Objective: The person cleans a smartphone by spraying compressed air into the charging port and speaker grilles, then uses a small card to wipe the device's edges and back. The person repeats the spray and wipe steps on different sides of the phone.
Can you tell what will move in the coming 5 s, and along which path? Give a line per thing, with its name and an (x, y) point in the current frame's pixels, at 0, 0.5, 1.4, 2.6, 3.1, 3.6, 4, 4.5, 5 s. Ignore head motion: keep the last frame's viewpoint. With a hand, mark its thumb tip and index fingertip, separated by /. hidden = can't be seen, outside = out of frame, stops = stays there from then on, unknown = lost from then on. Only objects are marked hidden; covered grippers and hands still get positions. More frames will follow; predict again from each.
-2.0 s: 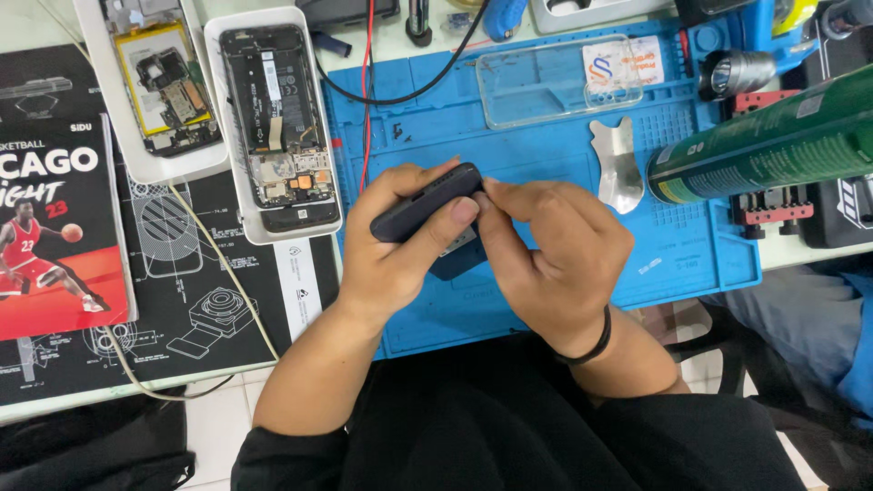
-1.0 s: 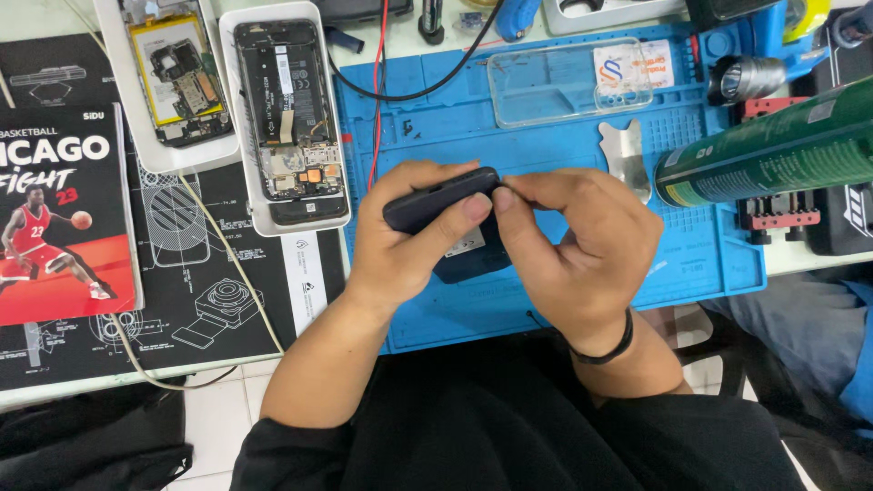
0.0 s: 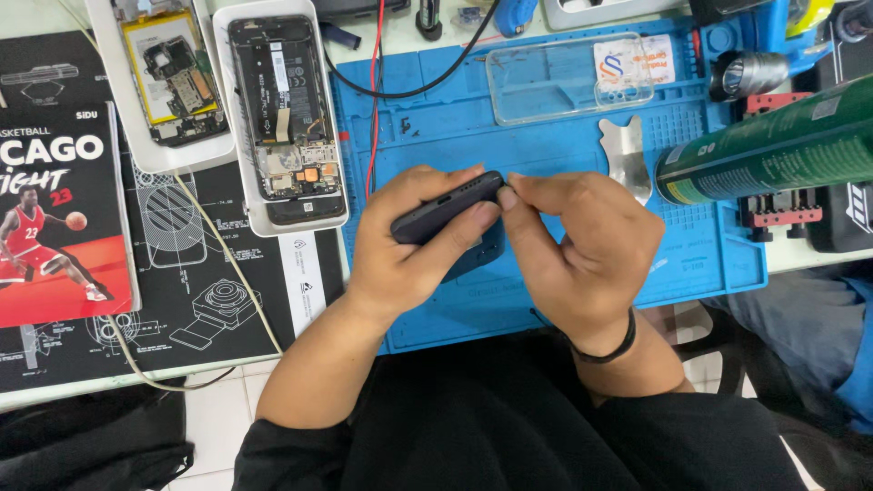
thin metal razor blade: hidden (511, 184) hidden (511, 150) (521, 190) hidden hidden hidden hidden
left hand: (489, 218)/(479, 175) (482, 220)/(478, 187) (487, 210)/(480, 176) (467, 167)/(466, 146) (468, 196)/(468, 164) (470, 216)/(461, 176) (473, 212)/(464, 174) (476, 213)/(470, 175) (482, 217)/(481, 182)
right hand: (506, 188)/(524, 185) (510, 198)/(526, 190) (506, 191)/(519, 192) (501, 164)/(503, 141) (514, 201)/(529, 186) (513, 201)/(533, 199) stops

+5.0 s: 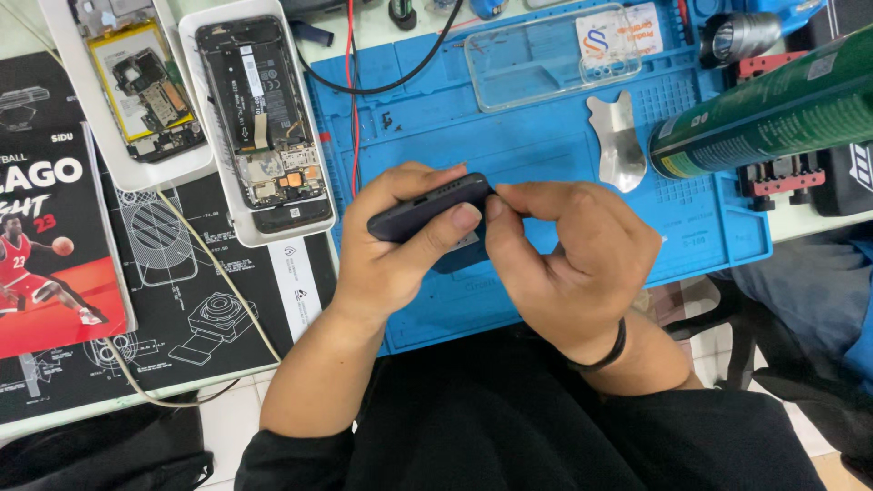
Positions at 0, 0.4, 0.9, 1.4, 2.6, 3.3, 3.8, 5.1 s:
dark blue smartphone: (435, 218) (436, 218) (435, 218) (437, 219) (448, 227) (444, 224) (443, 223) (524, 198)
thin metal razor blade: hidden hidden hidden hidden (500, 170) (492, 163) (494, 166) (531, 214)
left hand: (465, 218)/(461, 181) (468, 217)/(461, 180) (470, 220)/(464, 181) (478, 222)/(473, 180) (471, 200)/(466, 169) (465, 185)/(458, 162) (457, 176)/(449, 154) (541, 222)/(550, 182)
right hand: (497, 196)/(515, 197) (498, 195)/(519, 199) (497, 194)/(518, 201) (498, 197)/(517, 197) (499, 177)/(514, 173) (480, 176)/(497, 149) (487, 184)/(493, 127) (546, 203)/(544, 200)

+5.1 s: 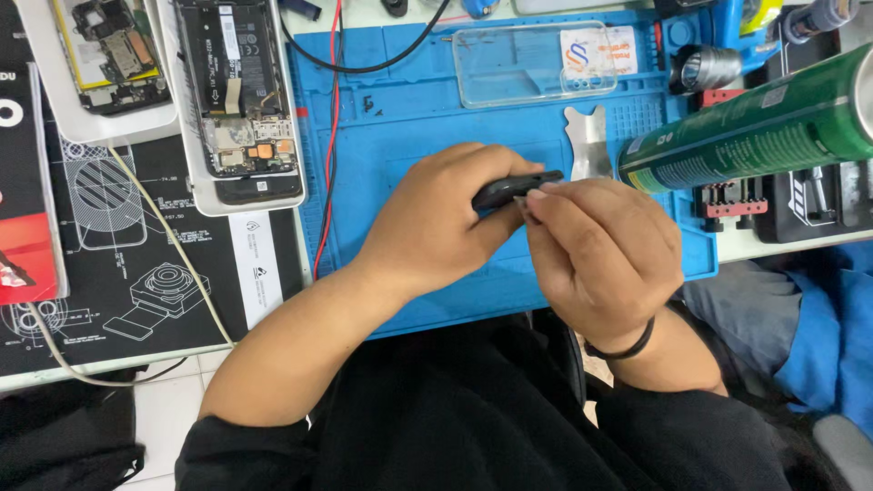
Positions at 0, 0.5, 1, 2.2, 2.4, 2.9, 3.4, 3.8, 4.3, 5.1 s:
dark blue smartphone: (513, 190) (512, 196) (509, 198) (491, 202) (490, 201) (487, 204) (484, 205) (483, 210) (490, 203) (454, 202)
thin metal razor blade: (522, 203) (524, 202) (521, 203) (510, 203) (512, 200) (506, 204) (501, 206) hidden hidden (474, 130)
left hand: (527, 214)/(540, 176) (520, 216)/(539, 176) (521, 219)/(541, 178) (523, 219)/(537, 187) (525, 217)/(525, 196) (521, 219)/(532, 187) (517, 221)/(528, 188) (518, 225)/(521, 195) (529, 221)/(515, 194) (511, 174)/(489, 166)
right hand: (537, 194)/(538, 189) (537, 187)/(538, 192) (532, 187)/(529, 191) (516, 190)/(527, 190) (522, 189)/(536, 186) (514, 192)/(529, 193) (508, 189)/(521, 197) (511, 206)/(524, 197) (514, 212)/(518, 179) unknown

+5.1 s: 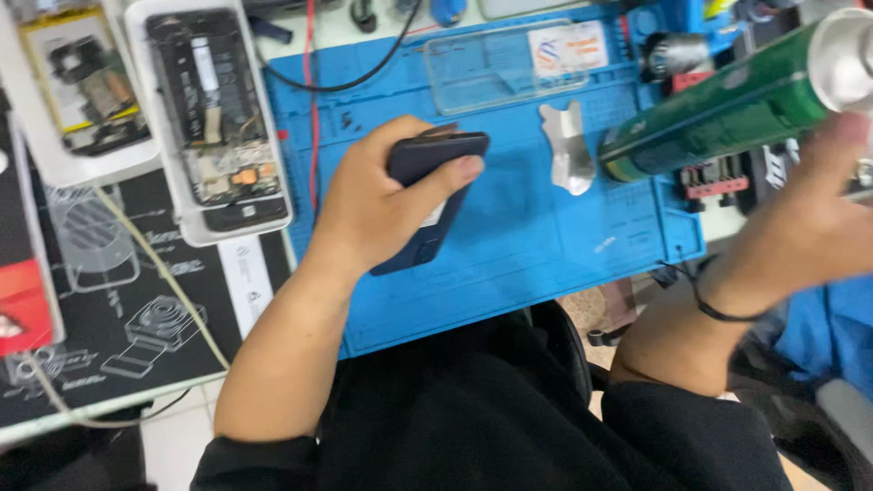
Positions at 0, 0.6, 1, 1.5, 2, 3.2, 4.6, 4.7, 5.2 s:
dark blue smartphone: (428, 202) (422, 199) (412, 201) (411, 202) (414, 202) (424, 200) (467, 186) stops
thin metal razor blade: (439, 132) (422, 105) (407, 101) (406, 101) (401, 98) (390, 96) (469, 174) (473, 176) hidden
green spray can with red straw: (737, 106) (727, 133) (466, 215) (443, 185) (462, 188) (710, 61) (672, 79) stops
left hand: (478, 169)/(458, 165) (461, 150)/(456, 129) (449, 144)/(452, 121) (448, 144)/(448, 121) (445, 142)/(448, 122) (436, 132)/(426, 87) (508, 205)/(483, 195) stops

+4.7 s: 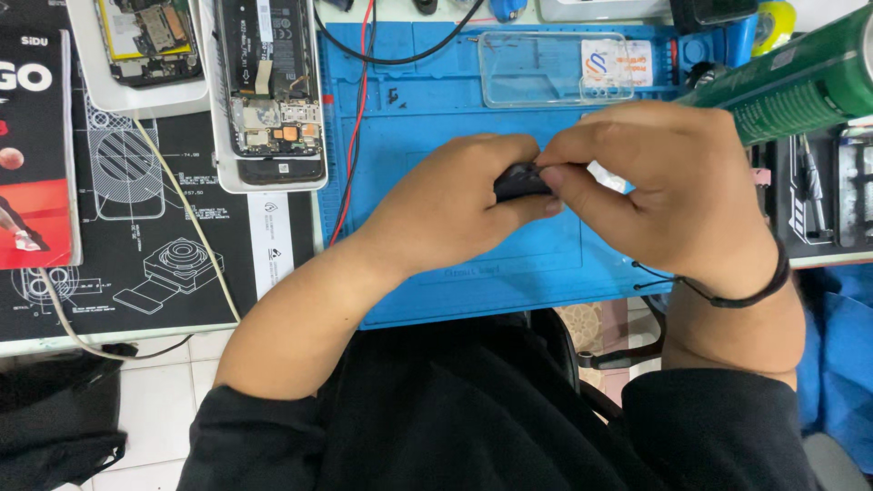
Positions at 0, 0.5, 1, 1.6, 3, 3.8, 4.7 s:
dark blue smartphone: (521, 184) (522, 185) (527, 199) (518, 208) (494, 172) (477, 144) (473, 143)
thin metal razor blade: (536, 168) hidden hidden hidden (526, 130) (502, 79) (497, 74)
green spray can with red straw: (784, 87) (784, 87) (784, 87) (784, 87) (784, 87) (670, 181) (626, 166)
left hand: (559, 208)/(533, 193) (554, 204)/(532, 187) (558, 227)/(544, 199) (549, 243)/(546, 215) (520, 192)/(498, 141) (506, 149)/(473, 76) (503, 146)/(467, 74)
right hand: (548, 171)/(551, 158) (550, 171)/(561, 173) (555, 189)/(556, 175) (548, 199)/(548, 194) (811, 101)/(835, 74) (644, 198)/(711, 85) (612, 180)/(662, 70)

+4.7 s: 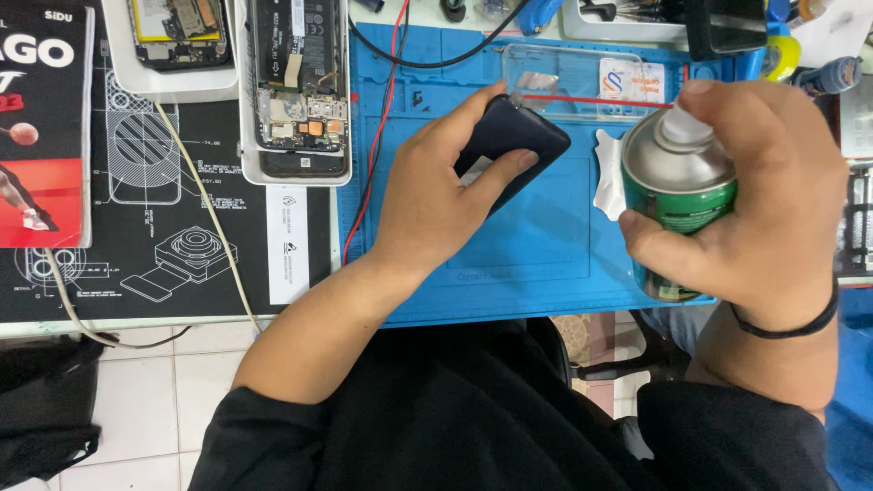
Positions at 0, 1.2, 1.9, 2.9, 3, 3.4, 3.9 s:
dark blue smartphone: (505, 153) (527, 180) (521, 195) (504, 201) (503, 200) (487, 209) (489, 198)
thin metal razor blade: (536, 87) (557, 134) (543, 153) (518, 156) (517, 155) (513, 172) (505, 169)
green spray can with red straw: (681, 191) (836, 117) stops
left hand: (535, 159)/(505, 85) (546, 196)/(534, 111) (545, 214)/(497, 145) (528, 207)/(499, 166) (527, 207)/(497, 167) (526, 225)/(486, 175) (538, 216)/(471, 162)
right hand: (641, 200)/(709, 100) (685, 149)/(722, 98) (550, 158)/(554, 142) (535, 155)/(540, 140) (534, 153)/(537, 136) (528, 181)/(527, 162) (528, 182)/(526, 164)

